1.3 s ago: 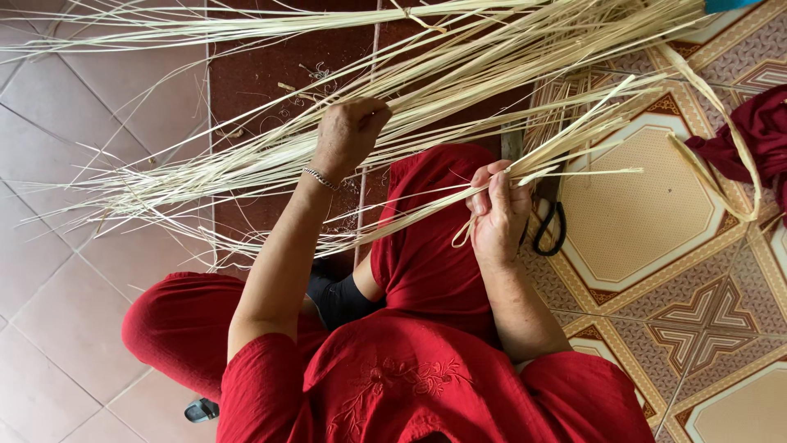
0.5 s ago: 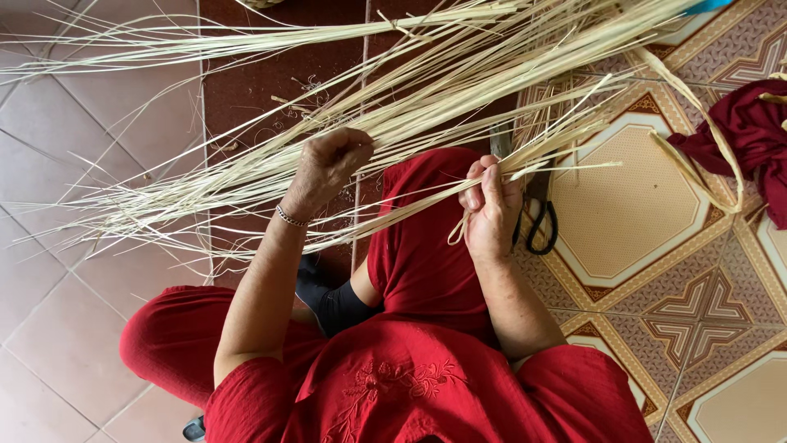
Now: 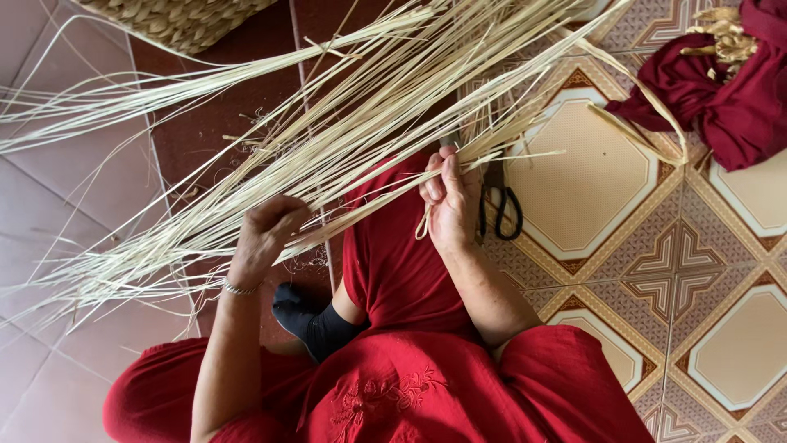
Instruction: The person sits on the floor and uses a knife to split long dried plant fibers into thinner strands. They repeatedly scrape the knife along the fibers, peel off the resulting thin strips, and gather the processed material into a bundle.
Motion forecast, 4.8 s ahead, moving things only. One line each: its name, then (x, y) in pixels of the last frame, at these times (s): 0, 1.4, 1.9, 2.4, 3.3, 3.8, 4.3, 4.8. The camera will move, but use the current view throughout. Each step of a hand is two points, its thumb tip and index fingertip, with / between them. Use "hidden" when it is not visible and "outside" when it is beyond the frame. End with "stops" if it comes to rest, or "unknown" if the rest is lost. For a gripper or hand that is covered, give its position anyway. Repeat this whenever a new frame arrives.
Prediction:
short folded fiber tie: (424, 221) (439, 214) (441, 218) (443, 219) (436, 221) stops
left hand: (302, 210)/(308, 207) (270, 234)/(275, 228) (278, 245)/(283, 233) (293, 250)/(294, 238) (341, 118)/(343, 120) (356, 128)/(351, 120) (345, 125)/(343, 125) (340, 121)/(338, 121)
right hand: (455, 158)/(445, 152) (467, 144)/(454, 124) (466, 145)/(448, 123) (472, 148)/(457, 151) (479, 159)/(465, 164) stops

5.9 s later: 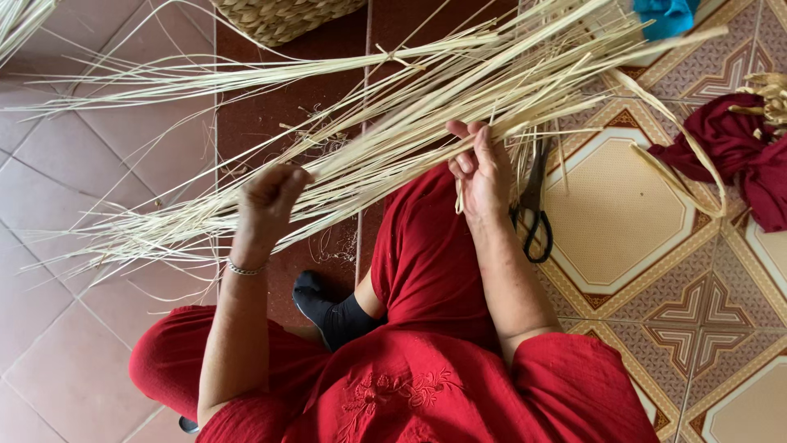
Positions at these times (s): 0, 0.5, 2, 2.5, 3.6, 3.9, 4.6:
small bundle of pale fiber strips: (406, 172) (412, 164) (412, 176) (423, 204) (426, 209) (425, 209) (392, 168)
short folded fiber tie: (459, 198) (457, 192) (453, 209) (531, 211) (644, 147) (597, 173) (645, 107)
left hand: (301, 176)/(308, 176) (322, 188)/(327, 190) (388, 183)/(382, 153) (440, 202)/(441, 191) (445, 217)/(442, 204) (441, 216)/(440, 203) (395, 168)/(403, 157)
right hand: (490, 129)/(475, 128) (491, 126)/(477, 125) (485, 138)/(468, 142) (512, 185)/(508, 190) (677, 94)/(645, 107) (609, 114)/(583, 131) (654, 87)/(625, 86)

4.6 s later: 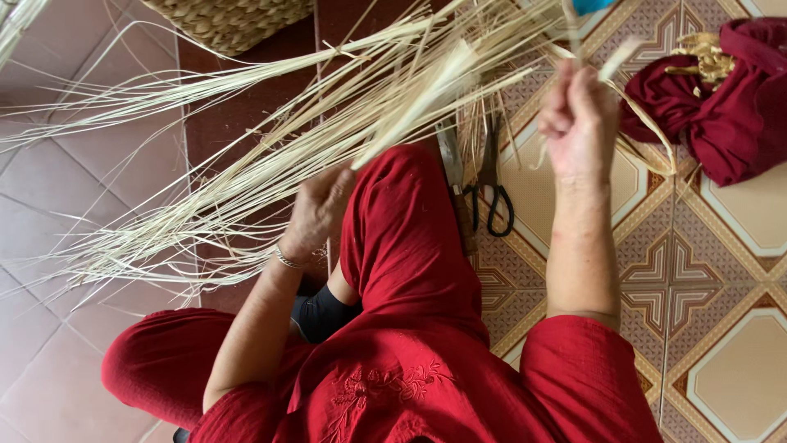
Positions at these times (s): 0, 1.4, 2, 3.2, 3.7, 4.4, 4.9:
small bundle of pale fiber strips: (344, 172) (225, 192) (235, 186) (275, 213) (251, 185) (245, 196) (260, 185)
short folded fiber tie: (578, 92) (299, 106) (254, 177) (316, 211) (245, 171) (261, 186) (263, 177)
left hand: (345, 173)/(356, 161) (214, 183)/(247, 172) (240, 172)/(236, 171) (310, 222)/(295, 198) (254, 176)/(266, 179) (256, 176)/(262, 178) (269, 176)/(275, 168)
right hand: (583, 72)/(557, 73) (300, 115)/(298, 125) (272, 183)/(268, 188) (290, 181)/(294, 179) (293, 154)/(296, 143) (263, 196)/(252, 190) (250, 183)/(254, 180)

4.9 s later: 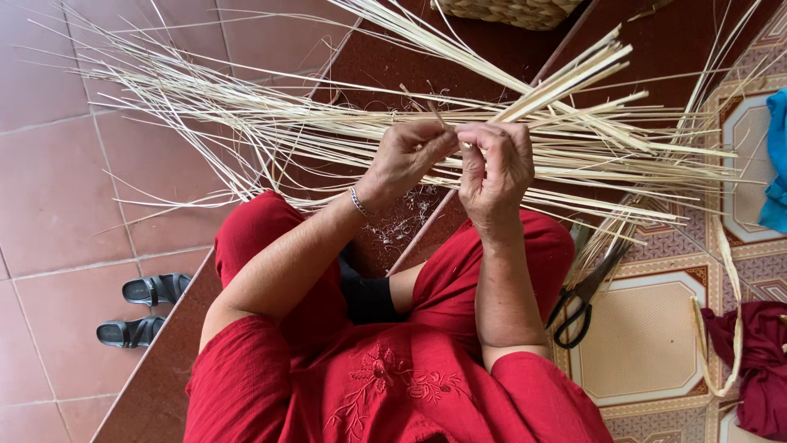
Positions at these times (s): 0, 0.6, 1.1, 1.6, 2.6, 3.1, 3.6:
small bundle of pale fiber strips: (449, 141) (455, 141) (455, 142) (461, 142) (464, 141) (468, 141) (459, 149)
short folded fiber tie: (457, 138) (459, 135) (465, 139) (466, 140) (463, 139) (470, 144) (463, 153)
left hand: (452, 138)/(458, 136) (448, 134)/(453, 108) (457, 139)/(465, 122) (458, 146)/(457, 112) (455, 140)/(455, 122) (463, 150)/(457, 142) (445, 143)/(438, 148)
right hand: (458, 136)/(464, 137) (466, 138)/(468, 140) (460, 142)/(465, 135) (464, 137)/(470, 136) (464, 135)/(469, 138) (468, 134)/(478, 139) (472, 141)/(487, 143)

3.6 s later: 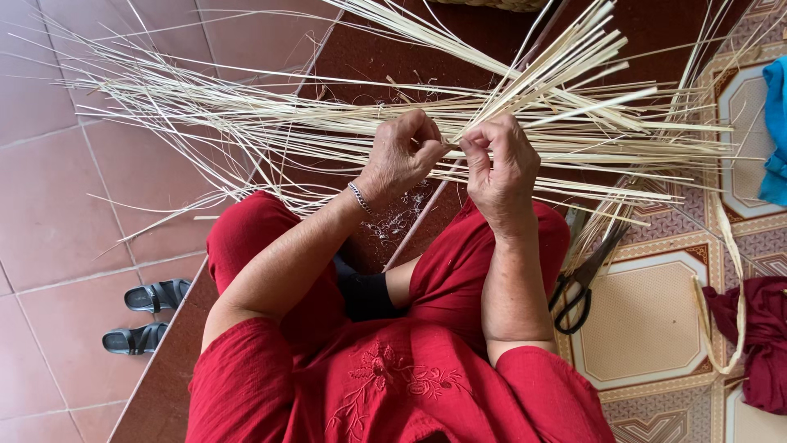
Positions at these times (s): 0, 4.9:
right hand: (461, 133)/(476, 135) outside

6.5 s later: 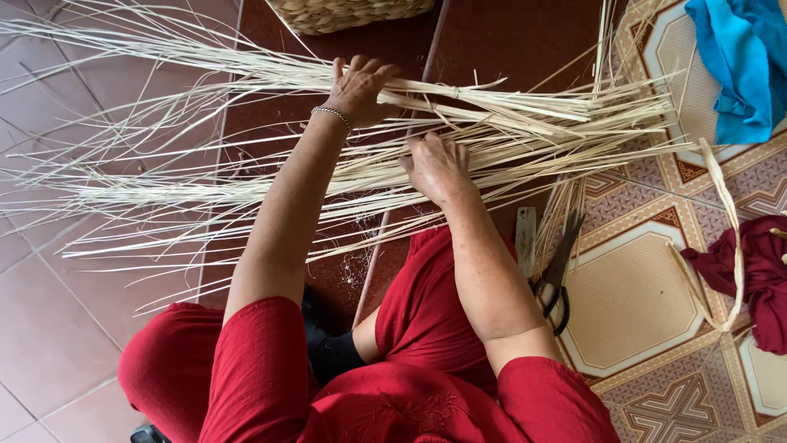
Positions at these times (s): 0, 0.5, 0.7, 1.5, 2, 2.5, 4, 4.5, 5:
small bundle of pale fiber strips: (363, 81) (350, 15) (357, 16) (339, 65) stops
tied bundle of pale fiber strips: (369, 95) (345, 16) (351, 18) (331, 80) stops
short folded fiber tie: (456, 92) (456, 85) (455, 82) (454, 68) stops
few thin fiber strands: hidden hidden hidden (413, 125) (328, 222) (348, 224) (324, 192) (321, 191) (345, 209)
left hand: (399, 106)/(394, 73) (381, 18)/outside (387, 19)/outside (384, 115)/(390, 128) (229, 262)/(232, 253) (331, 232)/(335, 216) (304, 219)/(304, 216) (308, 215)/(308, 209) (333, 228)/(337, 215)
right hand: (402, 164)/(412, 147) (429, 157)/(419, 151) (423, 145)/(414, 136) (425, 144)/(403, 144) (446, 181)/(438, 184) (371, 212)/(369, 212) (460, 161)/(460, 159) (461, 158)/(458, 159) (401, 182)/(400, 182)

